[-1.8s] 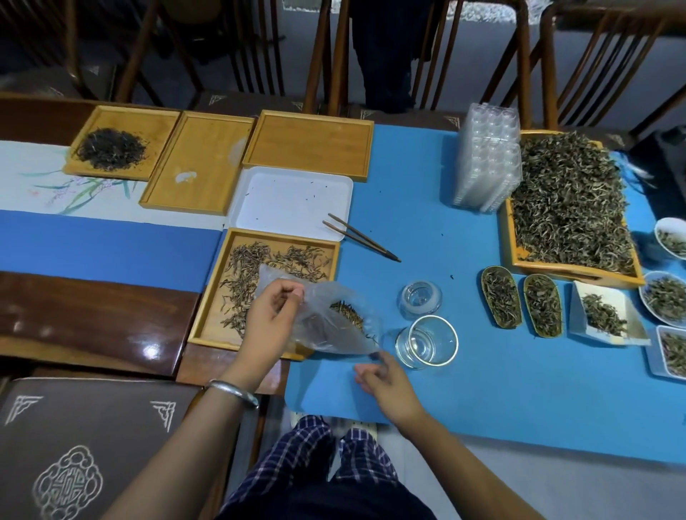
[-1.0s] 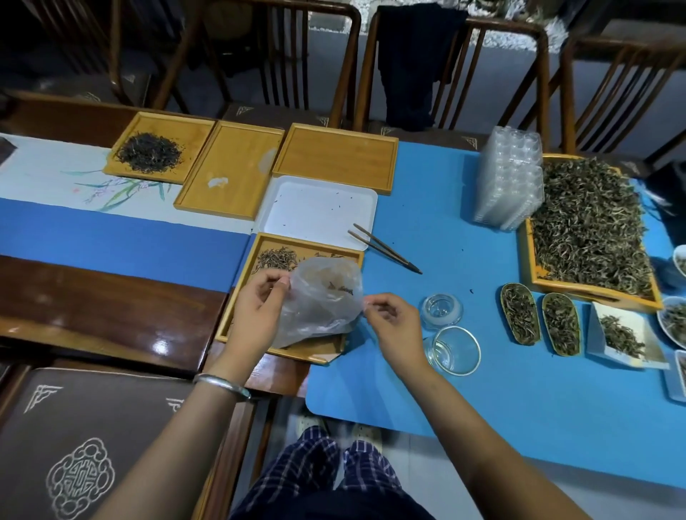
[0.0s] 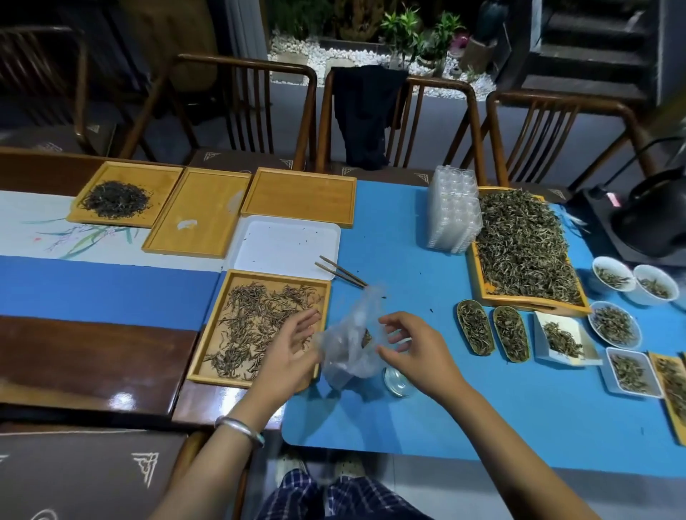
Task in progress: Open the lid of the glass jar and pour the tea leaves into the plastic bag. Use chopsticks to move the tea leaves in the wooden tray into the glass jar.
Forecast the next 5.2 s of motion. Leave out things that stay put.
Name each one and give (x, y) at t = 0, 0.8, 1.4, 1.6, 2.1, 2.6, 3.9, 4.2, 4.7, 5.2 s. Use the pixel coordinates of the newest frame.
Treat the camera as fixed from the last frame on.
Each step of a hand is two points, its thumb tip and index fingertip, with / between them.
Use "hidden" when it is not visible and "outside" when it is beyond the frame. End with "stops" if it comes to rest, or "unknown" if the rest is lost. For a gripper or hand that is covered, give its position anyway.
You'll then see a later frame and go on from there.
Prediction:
clear plastic bag of tea leaves: (352, 341) (363, 328) (229, 295) (193, 277) (150, 295) (173, 301) (155, 305) stops
square wooden tray with corner opening: (263, 329) (263, 329) (263, 329) (263, 329) (263, 329) (263, 329) (263, 325) (264, 326) (263, 320) (251, 282)
left hand: (321, 349)/(319, 311) (355, 325)/(356, 320) (170, 292)/(171, 277) (169, 322)/(159, 299) (120, 319)/(111, 310) (145, 317)/(136, 318) (221, 302)/(215, 290) (223, 314)/(218, 299) (216, 307)/(216, 294) (196, 270)/(195, 259)
right hand: (379, 347)/(379, 325) (403, 328)/(404, 297) (253, 296)/(248, 293) (205, 280)/(202, 282) (139, 308)/(155, 293) (171, 309)/(189, 298) (318, 334)/(326, 338) (313, 338)/(323, 344) (315, 335)/(323, 339) (312, 277)/(325, 291)

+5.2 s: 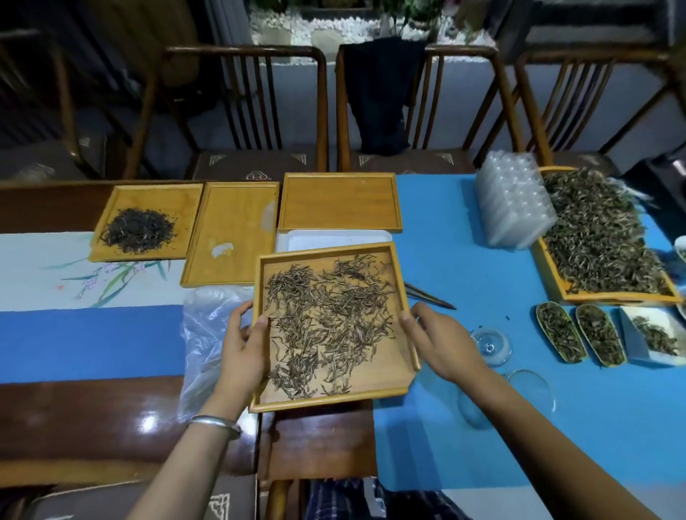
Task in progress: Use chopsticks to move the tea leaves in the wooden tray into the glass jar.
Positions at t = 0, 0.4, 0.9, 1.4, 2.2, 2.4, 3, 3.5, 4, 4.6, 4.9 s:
square wooden tray with corner opening: (332, 326) (314, 331) (323, 339) (394, 319) (480, 337) (462, 329) (446, 328) (440, 327) (438, 325) (441, 325) (433, 326)
wooden chopstick-like tea tongs: (426, 296) (403, 285) (405, 280) (509, 281) (598, 371) (594, 366) (534, 352) (519, 366) (536, 395) (531, 333) (515, 322)
left hand: (261, 316)/(256, 301) (245, 337)/(238, 326) (260, 353)/(250, 343) (333, 310)/(326, 296) (428, 327)/(421, 310) (415, 331)/(402, 314) (395, 324)/(387, 307) (392, 324)/(381, 305) (388, 320)/(381, 302) (391, 317)/(393, 303) (385, 320)/(373, 303)
right hand: (402, 314)/(416, 326) (404, 291)/(407, 279) (407, 288)/(417, 286) (508, 283)/(511, 274) (637, 403)/(642, 395) (634, 395)/(634, 383) (575, 372)/(562, 354) (564, 390)/(554, 372) (583, 423)/(572, 406) (568, 353)/(564, 354) (552, 338)/(549, 343)

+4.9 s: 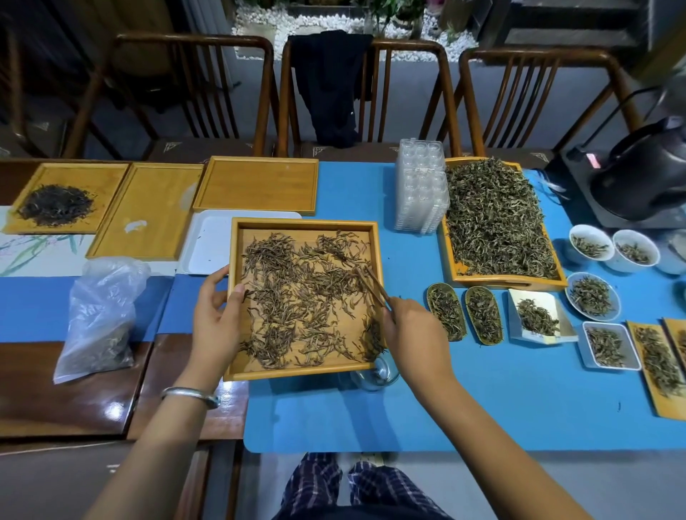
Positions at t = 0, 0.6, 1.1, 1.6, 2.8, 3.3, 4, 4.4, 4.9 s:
square wooden tray with corner opening: (305, 297) (307, 297) (308, 296) (308, 294) (309, 294) (309, 291) (309, 287) stops
wooden chopstick-like tea tongs: (379, 295) (388, 363) (386, 373) (310, 357) (407, 376) (411, 390) (392, 349) (369, 346) (398, 374)
left hand: (239, 286)/(231, 270) (240, 286)/(232, 270) (242, 283)/(235, 268) (242, 282)/(235, 267) (244, 280)/(240, 263) (242, 277)/(237, 259) (242, 273)/(236, 255) stops
right hand: (387, 304)/(392, 311) (396, 387)/(398, 374) (389, 399)/(387, 380) (328, 366)/(321, 352) (417, 397)/(414, 383) (423, 416)/(421, 400) (403, 372)/(402, 354) (382, 365)/(378, 346) (408, 391)/(406, 385)

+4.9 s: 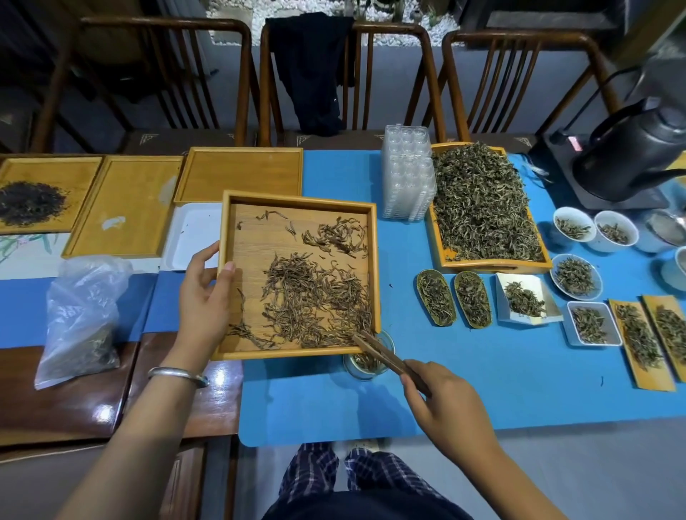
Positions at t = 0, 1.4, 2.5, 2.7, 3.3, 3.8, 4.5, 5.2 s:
wooden chopstick-like tea tongs: (391, 361) (380, 331) (338, 349) (318, 340) (363, 351) (392, 361) (386, 265) (372, 291)
right hand: (402, 377)/(399, 371) (389, 349)/(392, 338) (350, 365)/(347, 350) (333, 356)/(330, 341) (376, 367)/(374, 354) (404, 377)/(399, 368) (392, 278)/(399, 286) (378, 306)/(383, 315)

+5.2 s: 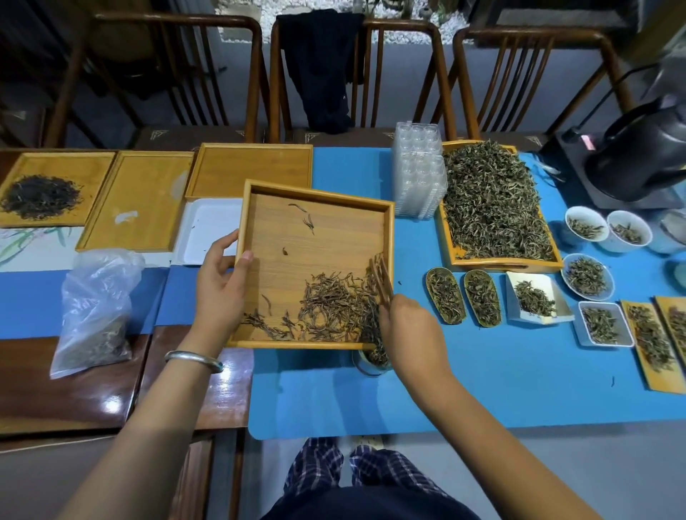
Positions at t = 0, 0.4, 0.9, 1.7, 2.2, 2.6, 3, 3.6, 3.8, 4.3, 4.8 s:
wooden chopstick-like tea tongs: (384, 287) (385, 340) (396, 357) (327, 263) (318, 226) (332, 268) (336, 237) (343, 277) (352, 303) (339, 242) (350, 277)
right hand: (390, 302)/(395, 311) (385, 354)/(396, 357) (402, 377)/(406, 381) (336, 278)/(341, 273) (326, 236)/(331, 238) (339, 282)/(345, 274) (342, 252)/(348, 246) (350, 293)/(356, 292) (359, 321)/(361, 309) (346, 253)/(353, 258) (357, 290)/(362, 287)

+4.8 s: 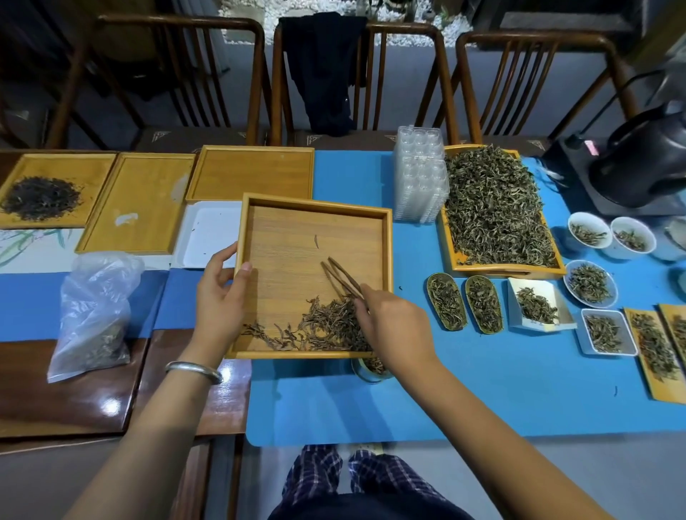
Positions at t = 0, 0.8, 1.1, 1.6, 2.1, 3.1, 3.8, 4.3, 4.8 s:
wooden chopstick-like tea tongs: (349, 284) (349, 281) (356, 305) (376, 314) (366, 315) (408, 360) (374, 352) (410, 374) (369, 293)
right hand: (357, 297)/(362, 294) (357, 293)/(364, 298) (365, 318)/(372, 329) (383, 331)/(386, 329) (379, 337)/(383, 334) (420, 386)/(418, 367) (388, 372)/(389, 362) (427, 393)/(426, 392) (376, 306)/(381, 307)

